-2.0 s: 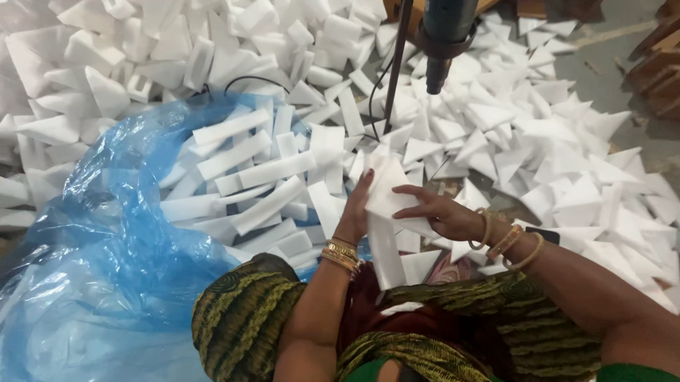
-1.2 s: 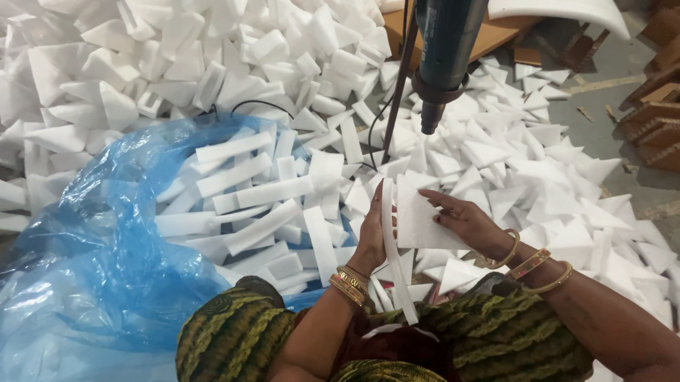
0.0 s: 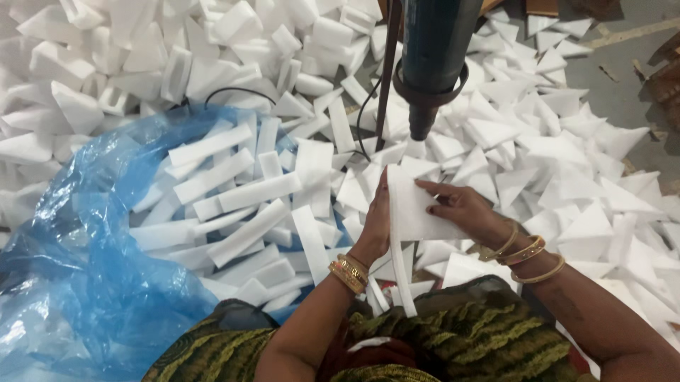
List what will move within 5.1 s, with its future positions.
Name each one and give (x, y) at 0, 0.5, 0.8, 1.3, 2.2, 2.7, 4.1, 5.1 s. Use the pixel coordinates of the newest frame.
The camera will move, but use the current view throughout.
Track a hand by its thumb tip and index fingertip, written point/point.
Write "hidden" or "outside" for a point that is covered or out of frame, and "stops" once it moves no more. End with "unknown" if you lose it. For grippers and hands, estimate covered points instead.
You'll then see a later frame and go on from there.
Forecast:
white foam strip: (397, 244) (361, 230) (349, 232) (346, 232) (373, 241) (386, 249) (374, 254) (400, 251)
white foam triangle: (416, 212) (378, 231) (374, 237) (367, 246) (388, 271) (405, 272) (398, 284) (393, 259)
white foam triangle: hidden hidden hidden (437, 227) (401, 231) (411, 225) (403, 232) (420, 221)
left hand: (386, 185)/(391, 169) (352, 218)/(340, 192) (344, 210)/(339, 196) (344, 213)/(340, 198) (376, 222)/(365, 198) (384, 223)/(387, 201) (379, 226)/(380, 197) (389, 246)/(373, 209)
right hand: (429, 211)/(415, 184) (394, 228)/(384, 222) (414, 226)/(409, 212) (445, 233)/(444, 221) (404, 229)/(404, 216) (416, 218)/(411, 203) (424, 213)/(408, 197) (437, 206)/(430, 192)

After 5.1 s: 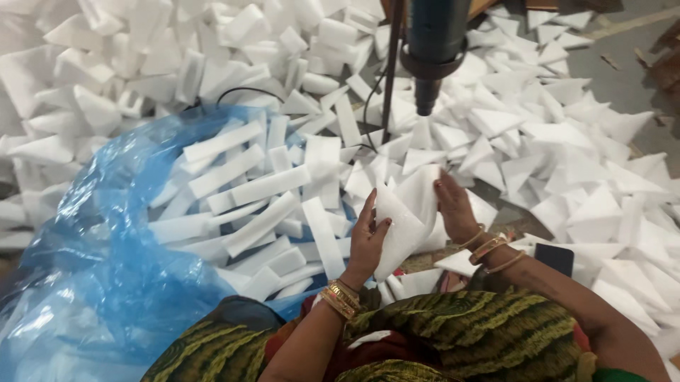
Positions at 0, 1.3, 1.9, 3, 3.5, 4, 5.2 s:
white foam strip: (402, 228) (383, 141) (397, 228) (365, 228) (402, 214) (406, 188) (387, 231)
white foam triangle: (395, 236) (388, 149) (407, 236) (374, 231) (421, 199) (425, 178) hidden
white foam triangle: (421, 197) (409, 133) hidden hidden (395, 225) (401, 198) (391, 233)
left hand: (391, 221)/(375, 187) (387, 121)/(387, 88) (398, 224)/(390, 187) (335, 206)/(353, 184) (387, 214)/(377, 184) (399, 183)/(397, 158) (385, 215)/(385, 189)
right hand: (437, 184)/(430, 171) (411, 87)/(406, 98) (408, 178)/(385, 165) (383, 252)/(370, 216) (420, 190)/(410, 170) (441, 153)/(414, 152) (407, 243)/(403, 182)

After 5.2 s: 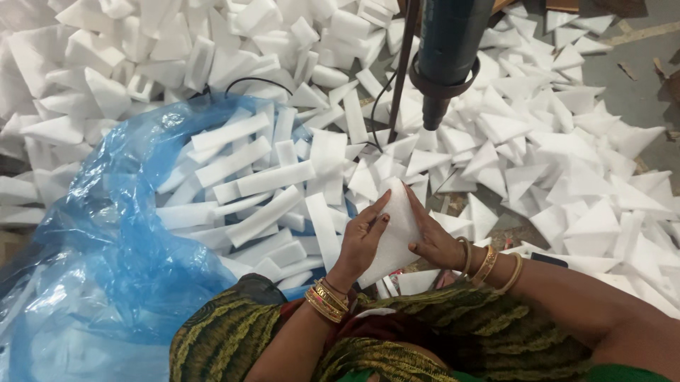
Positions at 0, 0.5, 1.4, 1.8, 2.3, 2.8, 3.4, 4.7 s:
white foam strip: (389, 233) (382, 226) (390, 205) (401, 180) (397, 212) (386, 205) (378, 213) hidden
white foam triangle: (393, 236) (389, 233) (392, 212) (403, 185) (399, 218) (394, 218) (382, 226) hidden
white foam strip: (323, 228) (323, 228) (323, 228) (323, 228) (323, 228) (323, 228) (323, 228) (336, 210)
left hand: (388, 218)/(390, 192) (378, 214)/(374, 183) (361, 219)/(362, 197) (375, 192)/(376, 173) (373, 226)/(374, 204) (373, 233)/(376, 211) (353, 236)/(342, 217) (350, 239)/(319, 221)
right hand: (408, 247)/(408, 186) (410, 226)/(399, 171) (417, 200)/(420, 167) (423, 171)/(419, 138) (419, 227)/(417, 164) (420, 187)/(416, 169) (421, 197)/(414, 210) (430, 260)/(412, 234)

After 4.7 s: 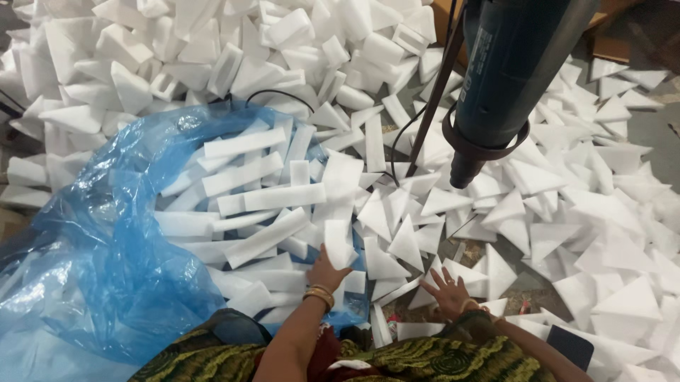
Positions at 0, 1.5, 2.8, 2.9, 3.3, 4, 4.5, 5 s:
white foam strip: (338, 243) (350, 320) (387, 330) (396, 327) (427, 261) (382, 333) (359, 274) (335, 264)
white foam triangle: hidden (384, 280) (424, 270) (432, 269) (462, 220) (422, 275) (389, 278) (373, 269)
left hand: (350, 270)/(321, 244) (361, 267)/(365, 239) (391, 278)/(394, 238) (396, 270)/(400, 235) (427, 197)/(439, 181) (387, 267)/(395, 238) (358, 236)/(374, 232) (340, 237)/(339, 216)
right hand: (432, 309)/(417, 277) (378, 298)/(389, 265) (436, 272)/(430, 242) (443, 270)/(436, 239) (472, 210)/(467, 183) (429, 272)/(424, 240) (407, 305)/(393, 299) (477, 326)/(475, 312)

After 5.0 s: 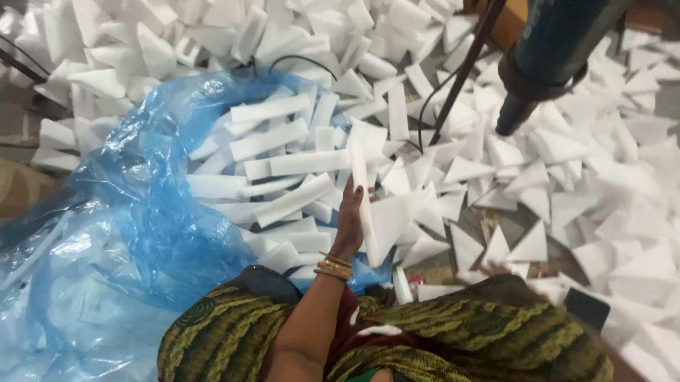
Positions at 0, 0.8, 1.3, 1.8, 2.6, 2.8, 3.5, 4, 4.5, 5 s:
white foam strip: (363, 202) (385, 226) (395, 251) (393, 240) (402, 242) (409, 241) (427, 219) (408, 249) (413, 258) (429, 292)
white foam triangle: (391, 220) (404, 243) (413, 270) (409, 261) (423, 266) (430, 265) (445, 245) (425, 274) (429, 285) (405, 319)
white foam triangle: hidden (479, 212) (406, 210) (423, 216) (435, 216) (443, 217) (462, 196) (439, 226) (452, 238) (436, 252)
left hand: (360, 190)/(359, 172) (387, 206)/(380, 186) (395, 211)/(395, 190) (400, 215)/(389, 185) (407, 220)/(406, 191) (414, 216)/(418, 192) (433, 186)/(444, 169) (413, 226)/(417, 198) (428, 245)/(435, 215) (431, 255)/(470, 255)
right hand: (485, 280)/(483, 269) (499, 213)/(495, 203) (417, 244)/(420, 227) (430, 226)/(435, 203) (451, 226)/(444, 200) (459, 224)/(451, 201) (479, 203)/(475, 174) (453, 232)/(449, 195) (467, 222)/(465, 189) (483, 246)/(459, 201)

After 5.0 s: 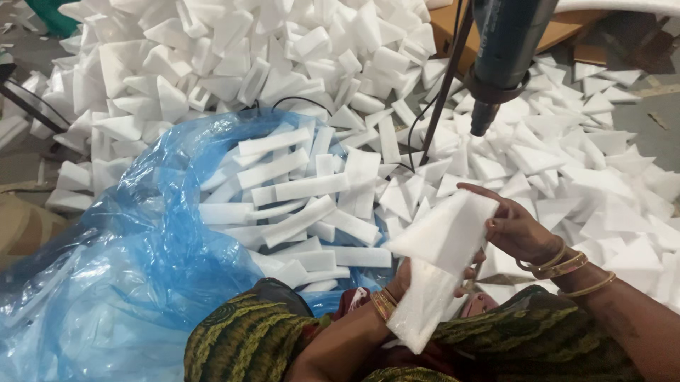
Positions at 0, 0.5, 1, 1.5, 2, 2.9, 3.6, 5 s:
white foam strip: (444, 274) (446, 219) (449, 233) (455, 231) (444, 180) (445, 256) (442, 264) (448, 222)
white foam triangle: (424, 301) (432, 229) (442, 248) (450, 244) (437, 189) (456, 264) (448, 273) (465, 211)
white foam triangle: (446, 236) (471, 197) (466, 215) (475, 219) (463, 168) hidden hidden (439, 234)
left hand: (442, 236)/(477, 234) (410, 223)/(403, 200) (439, 238)/(435, 202) (443, 237)/(445, 204) (437, 169)/(441, 143) (447, 255)/(444, 214) (436, 268)/(448, 230) (437, 223)/(436, 191)
right hand: (488, 223)/(461, 190) (506, 183)/(513, 175) (465, 200)/(452, 189) (469, 197)/(451, 188) (469, 140)/(458, 134) (461, 197)/(435, 185) (471, 176)/(435, 179) (472, 199)/(454, 182)

